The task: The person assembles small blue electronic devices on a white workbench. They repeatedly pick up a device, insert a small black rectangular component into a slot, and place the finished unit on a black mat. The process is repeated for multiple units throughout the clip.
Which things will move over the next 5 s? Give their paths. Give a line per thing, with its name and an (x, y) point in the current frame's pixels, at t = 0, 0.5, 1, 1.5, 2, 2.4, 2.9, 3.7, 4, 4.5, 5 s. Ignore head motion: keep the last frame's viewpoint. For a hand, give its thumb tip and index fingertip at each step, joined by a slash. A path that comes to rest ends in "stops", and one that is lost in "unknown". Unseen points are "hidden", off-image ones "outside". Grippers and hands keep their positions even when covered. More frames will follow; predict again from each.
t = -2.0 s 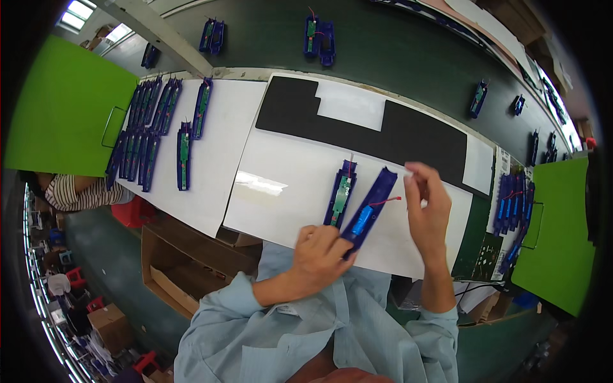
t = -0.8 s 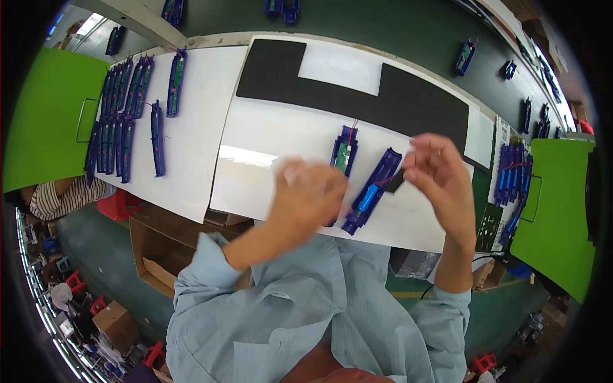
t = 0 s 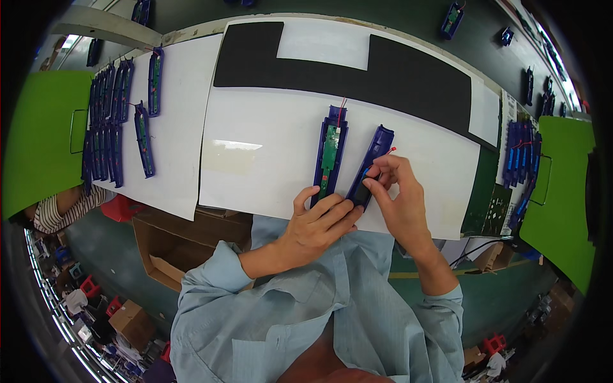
blue casing half with green circuit board: (329, 156) (329, 156) (329, 156) (328, 159) (326, 159) (330, 162) (328, 161) (329, 152) (331, 156) outside outside
blue casing half with battery: (370, 169) (365, 175) (357, 183) (352, 181) (345, 181) (344, 181) (340, 176) (345, 185) (358, 189) outside outside
blue casing half with green circuit board: (452, 20) (452, 20) (452, 20) (452, 20) (452, 20) (452, 20) (452, 20) (452, 20) (452, 20) (452, 20) outside
blue casing half with battery: (505, 35) (505, 35) (505, 35) (505, 35) (505, 35) (505, 35) (505, 35) (505, 35) (505, 35) (505, 35) outside
small black foam pad: (363, 190) (360, 198) (360, 198) hidden hidden hidden hidden (346, 193) (348, 198) hidden hidden
left hand: (349, 228)/(357, 210) (349, 234)/(357, 214) (342, 169)/(352, 162) (319, 190)/(320, 178) (322, 185)/(323, 177) (330, 222)/(326, 198) (332, 226)/(328, 201) (327, 222)/(323, 198) (316, 220)/(319, 202) outside (369, 21)/(365, 9)
right hand: (366, 184)/(376, 161) (367, 163)/(364, 157) (359, 171)/(358, 165) (348, 177)/(346, 169) (338, 176)/(333, 165) (338, 174)/(338, 170) (338, 175)/(338, 171) (349, 191)/(356, 154) (345, 213)/(350, 167) outside (443, 7)/outside

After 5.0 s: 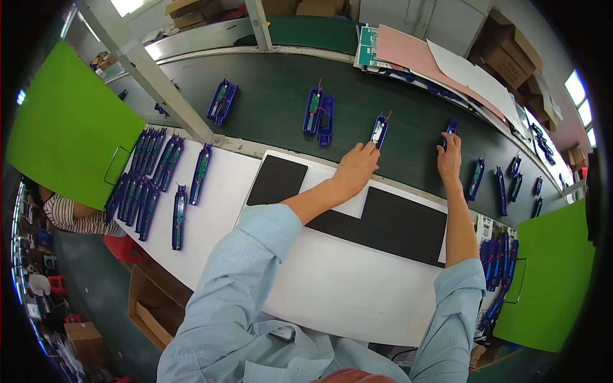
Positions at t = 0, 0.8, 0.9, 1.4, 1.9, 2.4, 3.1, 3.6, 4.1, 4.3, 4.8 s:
blue casing half with green circuit board: (378, 133) (327, 284) stops
blue casing half with battery: (449, 134) (346, 299) (346, 299) (346, 299) (343, 290) (345, 290) (344, 289) (338, 299) stops
small black foam pad: hidden hidden (451, 220) (448, 219) (351, 305) (341, 306) (336, 310) (336, 310) (336, 310) hidden hidden
left hand: (377, 170)/(376, 159) (369, 290)/(380, 275) (402, 272)/(417, 255) (413, 260)/(430, 244) (327, 332)/(339, 322) (324, 330)/(338, 322) (323, 330)/(338, 322) (325, 297)/(337, 288) (330, 291)/(328, 288) (324, 296)/(323, 289) (320, 299)/(321, 291)
right hand: (441, 146)/(446, 133) (431, 241)/(435, 230) (446, 224)/(451, 213) (448, 220)/(455, 209) (356, 299)/(363, 283) (347, 299)/(351, 284) (359, 282)/(361, 273) (337, 286)/(348, 264) (337, 290)/(337, 286) (336, 293)/(337, 289) (330, 293)/(328, 286)

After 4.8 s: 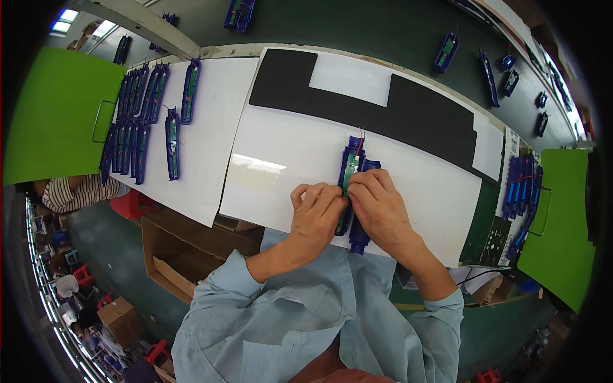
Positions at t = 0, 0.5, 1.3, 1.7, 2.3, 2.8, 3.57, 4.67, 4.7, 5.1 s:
blue casing half with green circuit board: (350, 184) (350, 186) (351, 184) (350, 184) (351, 178) (327, 15) outside stops
blue casing half with battery: (363, 207) (363, 208) (363, 206) (362, 204) (367, 207) (345, 30) (313, 7) stops
blue casing half with green circuit board: (445, 53) (445, 53) (445, 53) (445, 53) (445, 53) (445, 53) (392, 50) (347, 188) stops
blue casing half with battery: (507, 62) (507, 62) (507, 62) (507, 62) (507, 62) (507, 62) (458, 42) (364, 199) stops
small black foam pad: hidden hidden hidden hidden hidden hidden hidden (474, 136) (473, 136) (421, 187)
left hand: (343, 209)/(344, 199) (345, 240)/(347, 219) (345, 240)/(348, 219) (345, 240)/(348, 219) (340, 237)/(345, 219) (338, 36)/(338, 27) (383, 107)/(374, 97) (451, 166)/(464, 153) (451, 166)/(464, 152) (391, 201)/(402, 186)
right hand: (354, 200)/(352, 191) (353, 197)/(355, 195) (354, 194)/(355, 192) (354, 196)/(355, 193) (355, 240)/(368, 195) (355, 46)/(352, 34) (444, 82)/(451, 71) (474, 139)/(483, 125) (474, 138)/(483, 125) (432, 184)/(441, 166)

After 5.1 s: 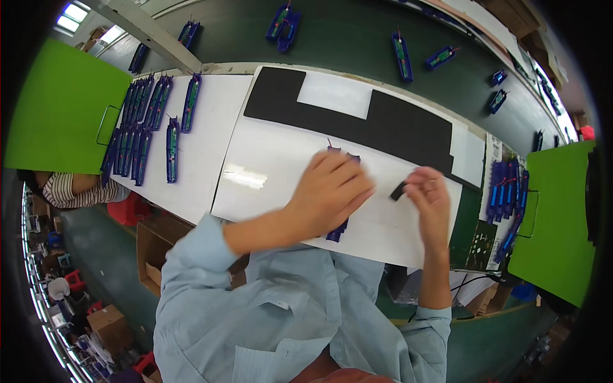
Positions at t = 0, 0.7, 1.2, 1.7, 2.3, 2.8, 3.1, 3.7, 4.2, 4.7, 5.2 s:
blue casing half with green circuit board: (328, 187) (327, 188) (327, 190) (323, 191) (323, 191) (323, 190) (324, 190) (328, 188) (328, 188) (324, 185) (339, 163)
blue casing half with battery: (344, 199) (347, 195) (347, 195) (342, 200) (342, 200) (340, 197) (341, 199) (344, 205) (341, 204) (340, 205) (363, 180)
small black foam pad: (398, 191) (345, 210) (342, 211) (339, 216) (339, 216) hidden hidden hidden hidden hidden (365, 193)
left hand: (366, 202)/(375, 186) (331, 250)/(341, 236) (329, 250)/(341, 237) (318, 190)/(328, 179) (321, 193)/(319, 185) (317, 214)/(317, 204) (318, 212)/(319, 203) (325, 247)/(327, 225) (326, 247)/(329, 225) (324, 245)/(328, 221) (335, 228)/(334, 208)
right hand: (408, 187)/(416, 169) (348, 204)/(353, 185) (347, 202)/(355, 175) (331, 191)/(333, 184) (329, 193)/(329, 186) (330, 200)/(329, 195) (329, 203)/(326, 196) (333, 203)/(334, 201) (331, 209)/(329, 205) (337, 211)/(334, 193) (359, 204)/(366, 168)

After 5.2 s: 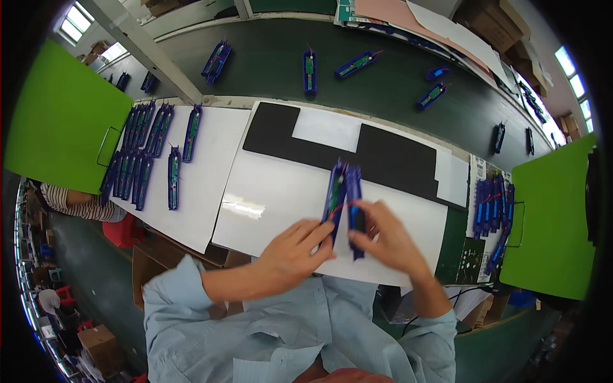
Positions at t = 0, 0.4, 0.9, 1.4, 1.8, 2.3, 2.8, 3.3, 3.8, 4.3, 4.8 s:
blue casing half with green circuit board: (334, 199) (357, 68) (342, 63) stops
blue casing half with battery: (355, 212) (380, 83) (359, 69) stops
blue casing half with green circuit board: (309, 72) (309, 72) (264, 73) (200, 133) stops
blue casing half with green circuit board: (355, 65) (355, 65) (312, 68) (212, 134) stops
blue casing half with green circuit board: (431, 96) (431, 96) (431, 96) (431, 96) (431, 96) (396, 89) (307, 221) (307, 224) (307, 224) (311, 219) (313, 218)
blue casing half with battery: (437, 73) (437, 73) (437, 73) (437, 73) (420, 59) (407, 56) (324, 227) (327, 234) (327, 234) (329, 224) (332, 223)
small black foam pad: hidden hidden hidden hidden hidden hidden hidden (439, 184) (440, 188) (331, 245) (323, 245)
left hand: (330, 255)/(330, 237) (360, 92)/(357, 78) (268, 98)/(268, 81) (193, 146)/(198, 135) (341, 120)/(355, 110) (383, 121)/(389, 115) (308, 273)/(316, 265) (414, 197)/(426, 182) (413, 193)/(421, 174) (327, 272)/(333, 259) (329, 270)/(335, 257)
right hand: (352, 232)/(357, 199) (381, 80)/(390, 69) (309, 90)/(308, 77) (228, 158)/(222, 143) (401, 69)/(411, 54) (405, 82)/(409, 73) (337, 264)/(339, 244) (435, 186)/(439, 173) (438, 183)/(447, 170) (341, 227)/(342, 210) (334, 229)/(335, 213)

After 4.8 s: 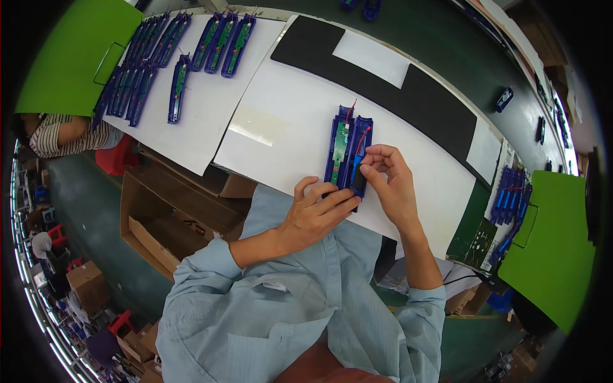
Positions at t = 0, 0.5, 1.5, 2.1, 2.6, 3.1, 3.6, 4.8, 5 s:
blue casing half with green circuit board: (339, 150) (339, 153) (338, 155) (338, 153) (339, 153) (340, 153) (342, 155) (339, 150) (372, 76)
blue casing half with battery: (360, 161) (361, 166) (354, 176) (354, 176) (352, 173) (352, 176) (353, 177) (357, 174) (393, 104)
small black foam pad: (360, 178) (360, 181) (360, 181) (360, 181) hidden hidden hidden (368, 178) (406, 101)
left hand: (344, 214)/(357, 201) (341, 218)/(353, 206) (340, 153)/(345, 145) (341, 167)/(341, 152) (332, 177)/(334, 168) (332, 214)/(334, 190) (330, 215)/(336, 192) (328, 215)/(336, 193) (360, 126)/(365, 111)
right hand: (362, 168)/(366, 150) (364, 155)/(370, 150) (348, 161)/(352, 154) (357, 161)/(360, 156) (344, 163)/(343, 155) (344, 164)/(346, 164) (344, 165)/(346, 166) (348, 199)/(362, 156) (386, 118)/(390, 93)

